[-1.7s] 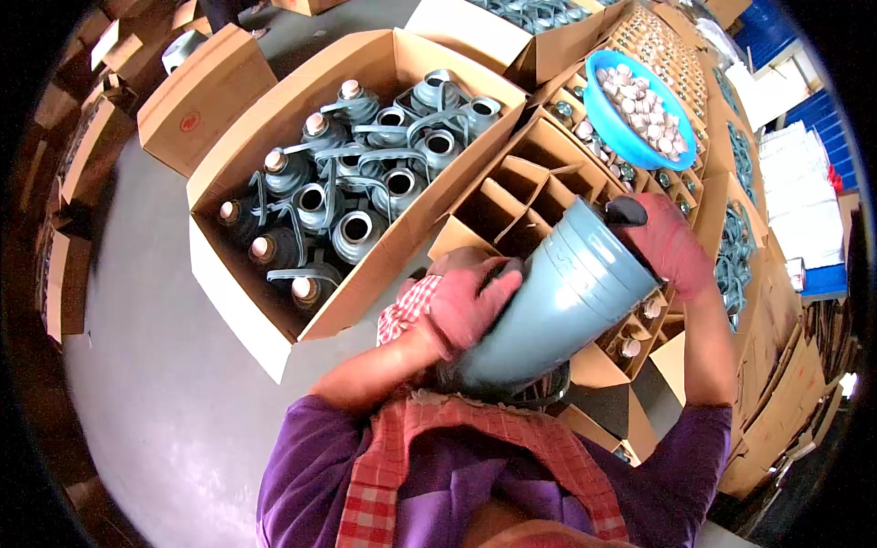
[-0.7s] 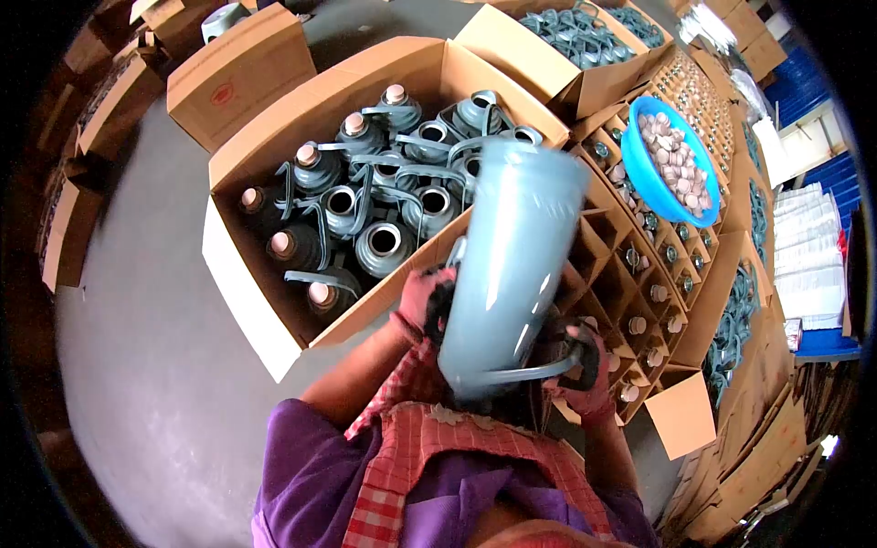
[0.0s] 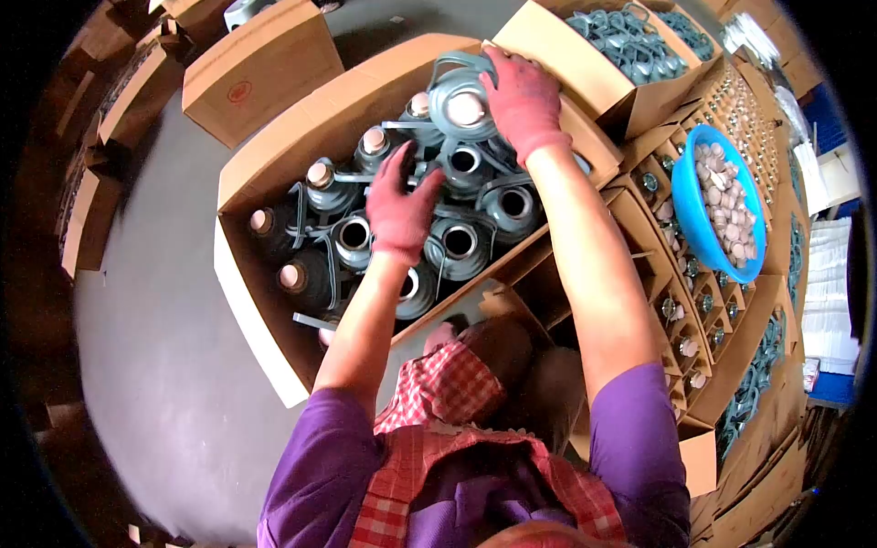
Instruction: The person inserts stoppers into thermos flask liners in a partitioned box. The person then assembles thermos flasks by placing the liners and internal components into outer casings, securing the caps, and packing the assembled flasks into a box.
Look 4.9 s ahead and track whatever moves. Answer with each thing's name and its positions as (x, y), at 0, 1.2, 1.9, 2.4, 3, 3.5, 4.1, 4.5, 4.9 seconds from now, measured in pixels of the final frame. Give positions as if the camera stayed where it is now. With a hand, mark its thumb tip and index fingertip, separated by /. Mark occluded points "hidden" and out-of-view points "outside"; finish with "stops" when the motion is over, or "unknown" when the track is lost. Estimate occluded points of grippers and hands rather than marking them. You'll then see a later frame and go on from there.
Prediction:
blue-grey thermos flask: (463, 107) (481, 96) stops
blue-grey thermos casing: hidden (346, 425) (543, 458) (587, 444) (577, 455) (577, 455) (577, 455) (577, 455) (578, 464)
round blue-grey base cap: hidden hidden (583, 373) (606, 362) (578, 245) (591, 237) (497, 206) (602, 239) (653, 409)
silver glass flask liner: hidden hidden (661, 457) (661, 457) (696, 453) (742, 442) (703, 326) (632, 444) hidden
left hand: (440, 172)/(414, 150) (350, 531)/(296, 466) (532, 276)/(569, 263) (582, 358)/(609, 284) (544, 216)/(557, 193) (572, 236)/(597, 235) (558, 211)/(586, 209) (546, 220)/(571, 182) (624, 457)/(641, 391)
right hand: (481, 78)/(491, 61) (546, 187)/(527, 171) (619, 417)/(617, 377) (639, 380)/(658, 341) (600, 378)/(611, 352) (742, 400)/(792, 373) (792, 297)/(773, 255) (624, 416)/(629, 383) (707, 404)/(683, 349)

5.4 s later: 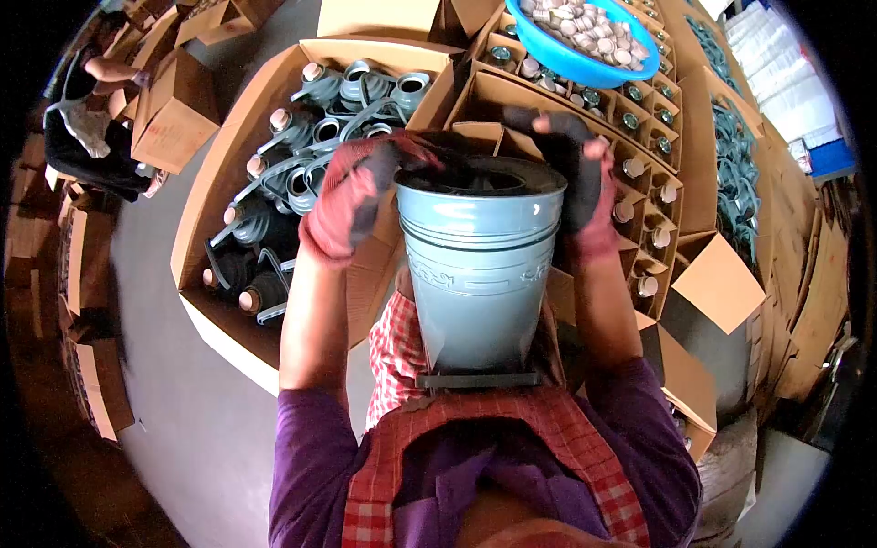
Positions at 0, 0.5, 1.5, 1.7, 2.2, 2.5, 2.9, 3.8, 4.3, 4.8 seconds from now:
blue-grey thermos casing: (480, 290) (471, 285) (481, 299) (479, 287) (486, 287) (481, 279) (472, 300) (279, 243) (260, 226) (276, 245)
round blue-grey base cap: (480, 189) (467, 187) (522, 209) (478, 191) (511, 199) (482, 192) (460, 216) (194, 253) hidden hidden
left hand: (396, 178)/(430, 154) (405, 265)/(420, 168) (509, 228)/(502, 166) (403, 204)/(425, 177) (497, 218)/(485, 177) (432, 207)/(442, 177) (381, 181)/(426, 176) (262, 259)/(274, 245) (282, 278)/(265, 260) (339, 280)/(327, 268)
right hand: (595, 144)/(534, 127) (543, 248)/(511, 149) (567, 135)/(483, 121) (607, 176)/(514, 140) (595, 134)/(492, 118) (603, 146)/(506, 131) (641, 249)/(513, 206) (347, 239)/(352, 223) (236, 221)/(244, 194) (348, 200)/(342, 187)

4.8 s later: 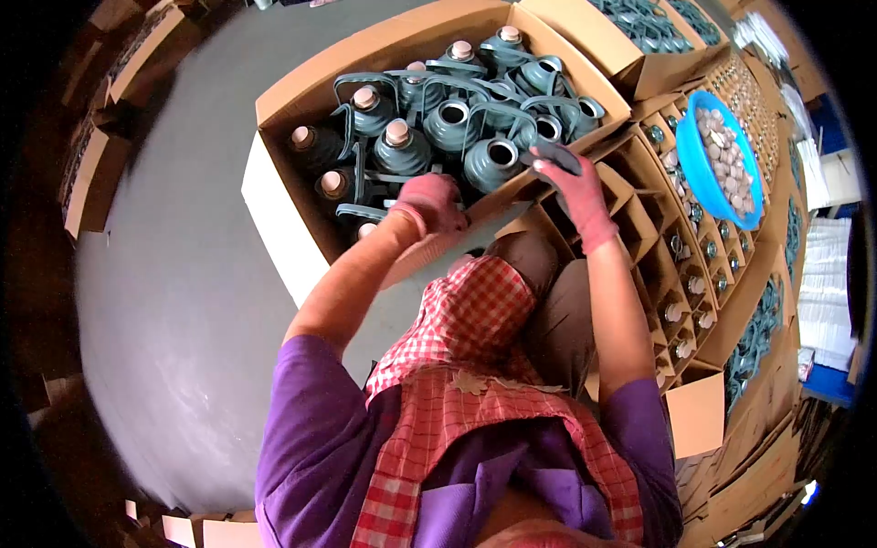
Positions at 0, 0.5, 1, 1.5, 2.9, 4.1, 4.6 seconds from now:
blue-grey thermos casing: (436, 208) (593, 132) (681, 260) (598, 328) (666, 336) stops
round blue-grey base cap: hidden hidden hidden hidden hidden (624, 157) (708, 203)
silver glass flask liner: (695, 285) (695, 285) (695, 285) (695, 285) (668, 315) (735, 273) (682, 301)
left hand: (461, 221)/(450, 203) outside (528, 275)/(523, 267) (493, 139)/(495, 141) (471, 148)/(466, 144) (664, 151)/(694, 162) (684, 237)/(682, 159)
right hand: (537, 165)/(534, 151) (583, 178)/(570, 169) (783, 255)/(778, 229) (646, 284)/(650, 262) (658, 313)/(678, 296) (766, 285)/(757, 237) (735, 278)/(726, 255)

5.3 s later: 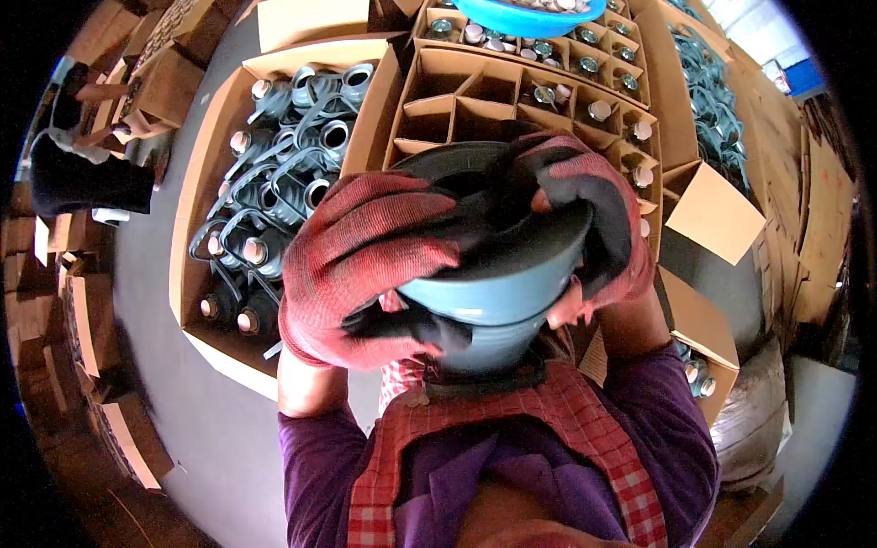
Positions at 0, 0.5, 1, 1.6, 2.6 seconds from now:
blue-grey thermos casing: (486, 342) (448, 283) (456, 289) (450, 273) (466, 340)
round blue-grey base cap: (491, 253) (424, 190) (449, 185) (445, 165) (428, 323)
left hand: (456, 345)/(453, 239) (397, 236)/(382, 184) (446, 230)/(428, 175) (431, 220)/(412, 186) (411, 204)/(462, 210)
right hand: (552, 314)/(541, 175) (472, 223)/(458, 153) (462, 180)/(457, 143) (494, 125)/(438, 132) (494, 329)/(433, 316)

